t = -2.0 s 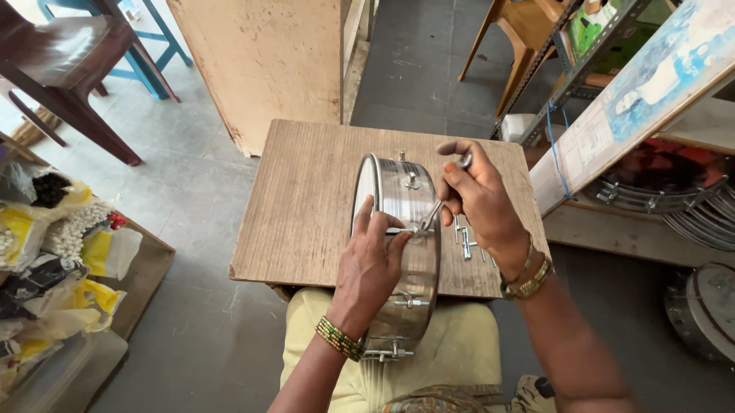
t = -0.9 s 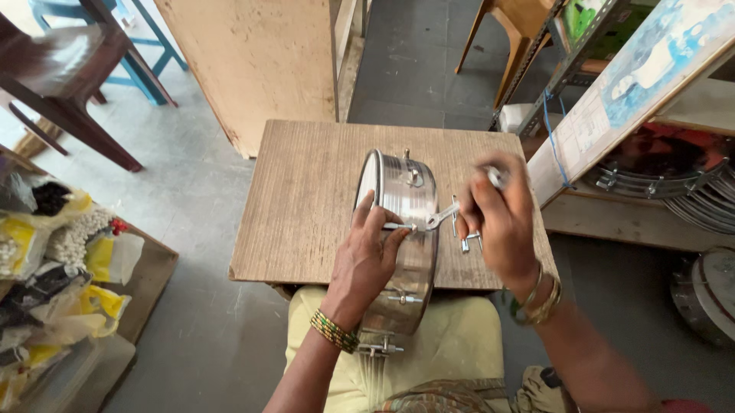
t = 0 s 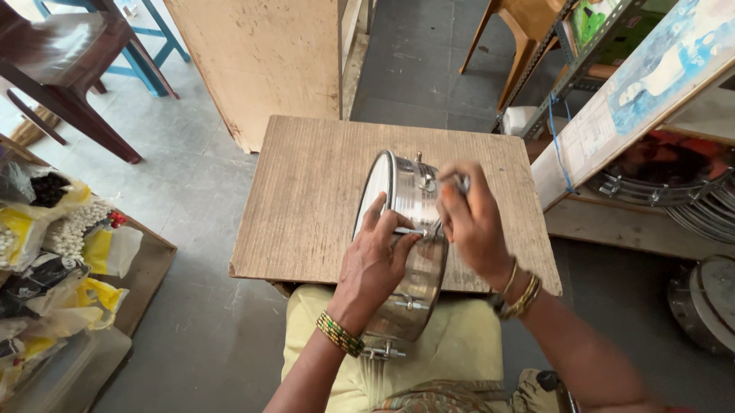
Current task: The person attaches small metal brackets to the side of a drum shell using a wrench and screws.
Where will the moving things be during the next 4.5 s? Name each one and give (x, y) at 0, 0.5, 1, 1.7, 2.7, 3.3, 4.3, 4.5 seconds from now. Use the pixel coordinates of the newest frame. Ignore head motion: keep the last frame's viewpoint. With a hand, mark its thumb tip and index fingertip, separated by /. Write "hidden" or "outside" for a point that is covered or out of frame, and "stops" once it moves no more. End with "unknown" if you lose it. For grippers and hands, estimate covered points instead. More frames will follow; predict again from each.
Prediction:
chrome snare drum: (402, 250) (401, 251) (397, 252) (399, 255) (388, 261) stops
steel open-ended wrench: (448, 206) (462, 198) (430, 193) (447, 199) (487, 235) (438, 245) hidden hidden
metal tension rod with nut: (410, 232) (402, 225) (397, 231) (393, 230) (384, 225) (379, 225) (394, 224) (386, 221)
left hand: (417, 235)/(404, 224) (404, 230)/(393, 220) (405, 232)/(394, 222) (396, 232)/(386, 222) (387, 228)/(374, 220) (381, 227)/(366, 220) (393, 230)/(381, 220) (391, 225)/(379, 215)
right hand: (447, 190)/(441, 185) (481, 173)/(473, 167) (424, 161)/(416, 162) (461, 167)/(449, 162) (497, 238)/(501, 227) (436, 249)/(432, 244) (408, 230)/(411, 203) (404, 244)/(403, 210)

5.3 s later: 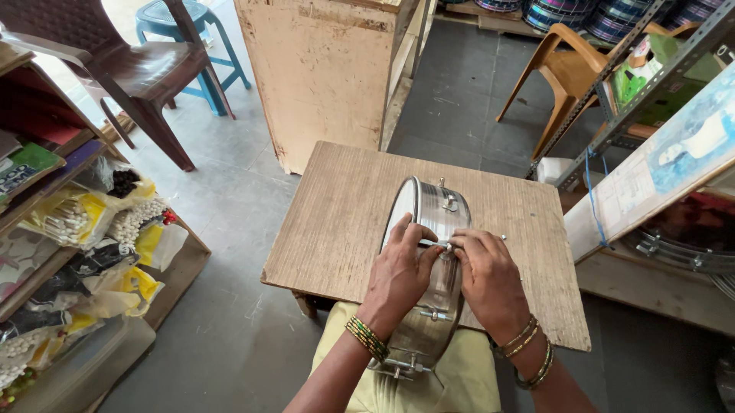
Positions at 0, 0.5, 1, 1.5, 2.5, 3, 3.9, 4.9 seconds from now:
metal tension rod with nut: (436, 244) (438, 243) (433, 241) (426, 236) (420, 232) (418, 234) (431, 230) (455, 241)
left hand: (438, 248)/(428, 236) (439, 248)/(427, 235) (436, 244)/(424, 234) (426, 238)/(414, 227) (421, 235)/(409, 226) (423, 235)/(410, 225) (436, 239)/(399, 230) (430, 237)/(427, 229)
right hand: (459, 252)/(453, 237) (459, 257)/(461, 235) (458, 246)/(456, 231) (450, 247)/(453, 225) (429, 251)/(443, 215) (434, 273)/(441, 238) (450, 242)/(454, 223) (452, 254)/(460, 240)

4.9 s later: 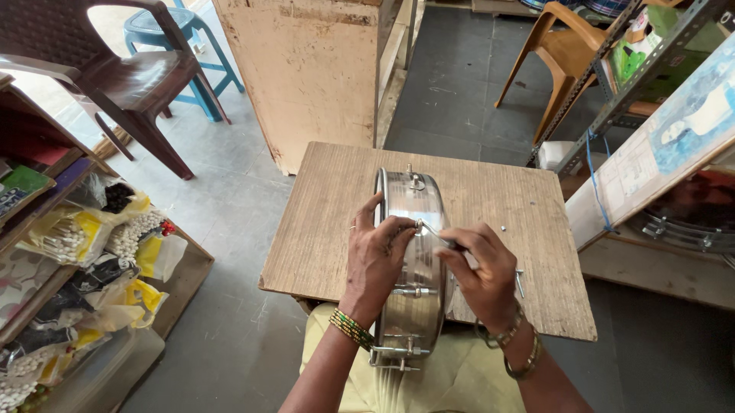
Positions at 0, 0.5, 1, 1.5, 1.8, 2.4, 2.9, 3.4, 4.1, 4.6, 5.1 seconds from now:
chrome snare drum: (410, 266) (409, 255) (403, 251) (401, 250) (397, 250) (395, 256) (410, 278) (409, 276) (407, 271) stops
steel open-ended wrench: (452, 287) (452, 287) (452, 287) (478, 256) (466, 263) (465, 321) (435, 269) (435, 243) (424, 253) (436, 244) (400, 248)
metal tension rod with nut: (438, 235) (458, 187) (500, 265) hidden hidden hidden hidden hidden hidden hidden hidden
metal tension rod with nut: (411, 291) (412, 270) (403, 268) (398, 266) (393, 265) (387, 271) (411, 269) (427, 280) (417, 272) (411, 265) (409, 265)
metal tension rod with nut: (401, 351) (397, 332) (397, 335) (399, 327) (396, 325) (384, 339) (393, 339) (370, 327) stops
left hand: (415, 232)/(411, 224) (411, 218)/(391, 211) (416, 264)/(388, 262) (408, 260)/(383, 259) (409, 256)/(379, 255) (405, 278)/(374, 267) (418, 275)/(403, 266) (428, 285)/(423, 277) (422, 277)/(412, 269) (415, 269)/(403, 262) (417, 269)/(406, 261)
right hand: (435, 249)/(443, 234) (444, 198)/(448, 185) (501, 262)/(505, 257) (449, 283)/(470, 283) (444, 285)/(464, 284) (476, 294)/(479, 300) (506, 244)/(508, 243) (490, 222)/(491, 211) (458, 243)/(464, 230) (493, 223)/(493, 210) (446, 229)/(442, 223)

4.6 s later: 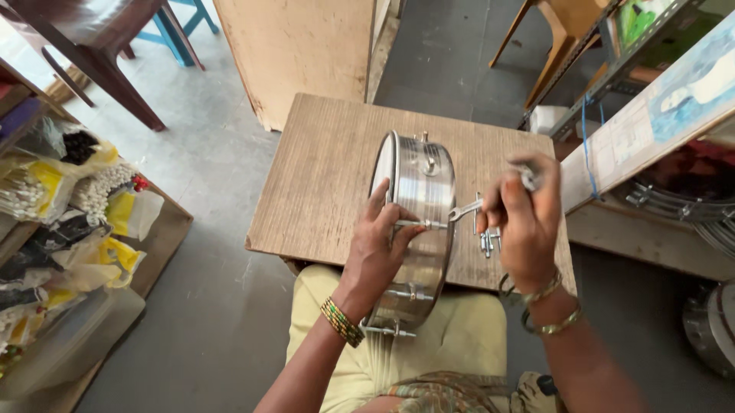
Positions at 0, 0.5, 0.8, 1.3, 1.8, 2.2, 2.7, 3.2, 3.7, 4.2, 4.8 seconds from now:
steel open-ended wrench: (489, 198) (431, 200) (444, 263) (460, 192) (441, 246) (453, 194) (445, 261) (492, 193) (460, 253) (452, 226) hidden
metal tension rod with nut: (420, 224) (419, 224) (420, 219) (417, 229) (411, 215) (417, 224) (421, 220) (422, 224) (416, 214) (407, 210) (416, 217)
left hand: (420, 229)/(407, 221) (422, 228)/(410, 220) (420, 224)/(408, 218) (420, 232)/(409, 224) (415, 218)/(402, 211) (421, 228)/(410, 219) (422, 223)/(410, 215) (427, 228)/(416, 220) (417, 218)/(406, 208) (407, 216)/(398, 207) (416, 222)/(404, 214)
right hand: (512, 182)/(511, 167) (456, 186)/(452, 180) (438, 292)/(433, 293) (449, 157)/(441, 156) (433, 280)/(432, 283) (457, 154)/(449, 153) (427, 288)/(422, 293) (462, 152)/(452, 155) (433, 290)/(429, 294) (450, 218)/(453, 213) (441, 229)/(437, 207)

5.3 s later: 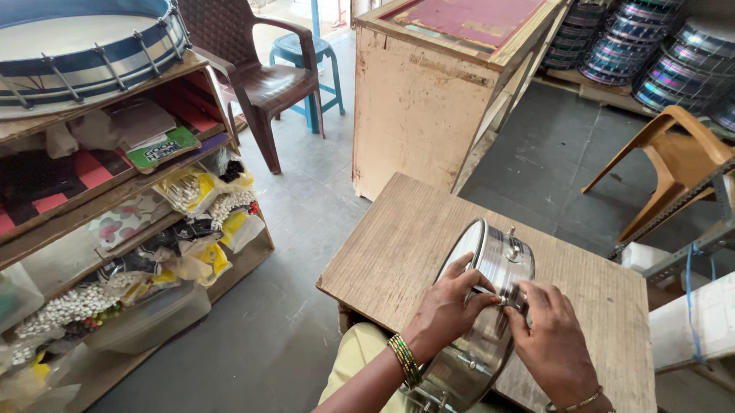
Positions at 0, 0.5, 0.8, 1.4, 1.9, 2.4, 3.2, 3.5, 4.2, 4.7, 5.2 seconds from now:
chrome snare drum: (478, 319) (477, 317) (475, 313) (476, 312) (474, 311) (479, 307) (489, 308) (491, 308) (486, 307) (494, 299) (495, 306)
metal tension rod with nut: (493, 296) (487, 284) (485, 281) (484, 278) (484, 276) (490, 261) (500, 263) (508, 262) (540, 274) (532, 246) (558, 283)
metal tension rod with nut: (465, 360) (465, 360) (465, 360) (465, 360) (465, 360) (465, 360) (465, 360) (465, 360) (465, 360) (465, 360) (526, 329)
left hand: (495, 301)/(486, 290) (492, 288)/(482, 281) (488, 284)/(479, 276) (488, 280)/(479, 271) (485, 280)/(475, 272) (487, 269)/(465, 241) (488, 267)/(478, 247) (494, 269)/(481, 247) (484, 259)/(485, 240) (483, 264)/(506, 249) (503, 293)/(480, 262)
right hand: (509, 310)/(520, 280) (493, 302)/(513, 273) (492, 302)/(515, 269) (486, 318)/(505, 281) (496, 324)/(507, 291) (511, 276)/(515, 264) (524, 276)/(528, 262) (526, 273)/(536, 267) (550, 283)/(557, 278) (546, 232)/(546, 216) (565, 269)/(572, 259)

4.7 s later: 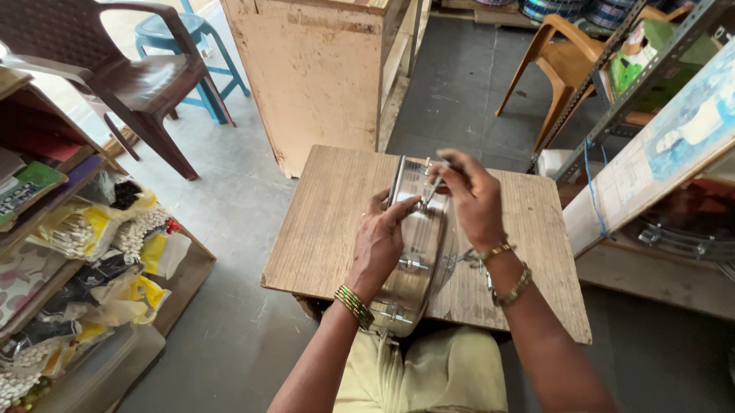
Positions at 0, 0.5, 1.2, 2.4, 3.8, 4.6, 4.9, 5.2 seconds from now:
chrome snare drum: (416, 245) (418, 251) (417, 249) (406, 245) (404, 271) stops
steel open-ended wrench: (462, 259) (462, 259) (462, 259) (455, 307) (447, 231) (430, 268) (471, 244) (446, 217)
metal tension rod with nut: (435, 186) (473, 211) (494, 268) hidden hidden hidden hidden hidden
metal tension rod with nut: (412, 263) (412, 272) (398, 289) (400, 260) (422, 265) (424, 252) (414, 247) (415, 251)
left hand: (399, 216)/(415, 196) (422, 237)/(395, 215) (402, 263)/(386, 269) (408, 270)/(383, 253) (421, 266)/(414, 258) (421, 254)/(413, 247) (414, 250)/(405, 246) (415, 254)/(407, 247)
right hand: (444, 169)/(440, 154) (476, 197)/(479, 186) (486, 269)/(488, 261) (455, 322)/(445, 311) (455, 212)/(457, 193) (438, 275)/(445, 265) (497, 241)/(500, 228) (452, 190)/(447, 183)

